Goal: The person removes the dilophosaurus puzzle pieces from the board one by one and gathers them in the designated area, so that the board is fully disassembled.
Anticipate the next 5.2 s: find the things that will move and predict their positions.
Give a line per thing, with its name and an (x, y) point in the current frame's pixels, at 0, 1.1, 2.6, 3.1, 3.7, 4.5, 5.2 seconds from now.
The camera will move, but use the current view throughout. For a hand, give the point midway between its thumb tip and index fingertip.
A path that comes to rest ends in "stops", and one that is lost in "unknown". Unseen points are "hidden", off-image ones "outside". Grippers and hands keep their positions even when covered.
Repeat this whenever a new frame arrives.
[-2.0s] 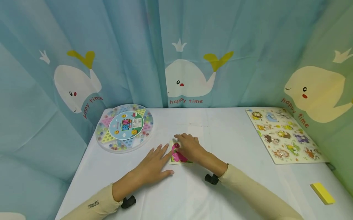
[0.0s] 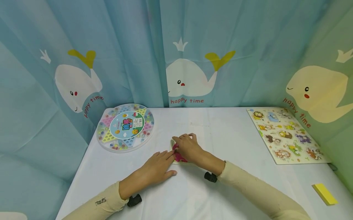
puzzle piece with pink dinosaur head: (175, 145) (174, 145) (174, 145) (175, 144) (198, 134) (216, 139) (217, 140)
right hand: (181, 145) (181, 144) (181, 144) (180, 145) (205, 132) (223, 137) (197, 141)

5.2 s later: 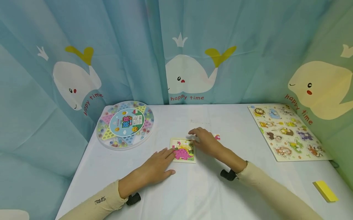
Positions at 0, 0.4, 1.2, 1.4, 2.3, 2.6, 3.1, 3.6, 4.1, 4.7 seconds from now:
cream puzzle piece with pink tab: (183, 143) (183, 143) (181, 144) (181, 144) (182, 143) (181, 142) (200, 132) (230, 136) stops
right hand: (197, 138) (188, 145) (188, 146) (188, 146) (188, 145) (189, 143) (209, 131) (237, 134) (236, 135) (204, 139)

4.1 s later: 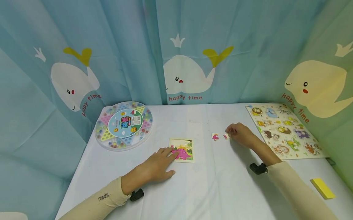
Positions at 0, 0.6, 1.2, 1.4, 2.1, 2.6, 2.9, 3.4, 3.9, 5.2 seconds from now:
corner puzzle piece with green leaves: (189, 144) (189, 144) (189, 144) (189, 144) (187, 144) (186, 143) (186, 143) (186, 143) (186, 142) (239, 136)
right hand: (234, 134) (202, 139) (194, 145) (194, 145) (193, 145) (192, 145) (192, 146) (192, 146) (192, 144) (247, 133)

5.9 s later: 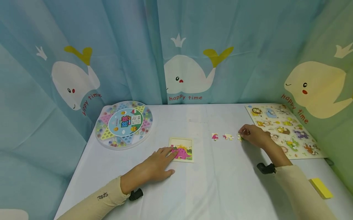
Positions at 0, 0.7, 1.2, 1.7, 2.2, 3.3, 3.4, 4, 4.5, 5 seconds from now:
pink and green dinosaur neck puzzle piece: (174, 148) (174, 148) (174, 148) (175, 148) (174, 148) (218, 141) (218, 143) (216, 146) stops
right hand: (247, 134) (188, 145) (184, 149) (184, 148) (184, 148) (228, 141) (227, 143) (224, 145) (203, 143) (189, 148)

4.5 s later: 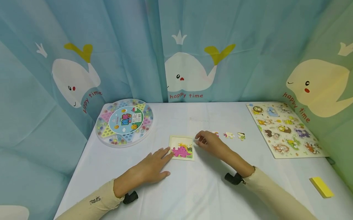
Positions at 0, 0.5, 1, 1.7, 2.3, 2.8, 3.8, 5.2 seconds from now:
pink and yellow dinosaur back puzzle piece: (182, 148) (181, 147) (181, 146) (200, 139) (234, 147) stops
right hand: (204, 141) (189, 146) (189, 146) (209, 136) (241, 144) (238, 143) (197, 147) (195, 147)

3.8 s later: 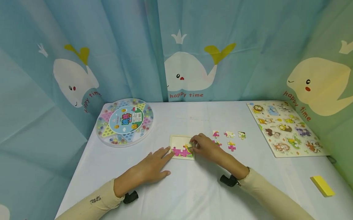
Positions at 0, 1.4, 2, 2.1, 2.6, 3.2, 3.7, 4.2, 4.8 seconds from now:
yellow and green edge puzzle piece: (189, 147) (189, 146) (188, 146) (189, 146) (219, 138) (246, 147) stops
right hand: (198, 147) (196, 146) (197, 145) (198, 144) (230, 137) (254, 145) (251, 145) (216, 142) (182, 151)

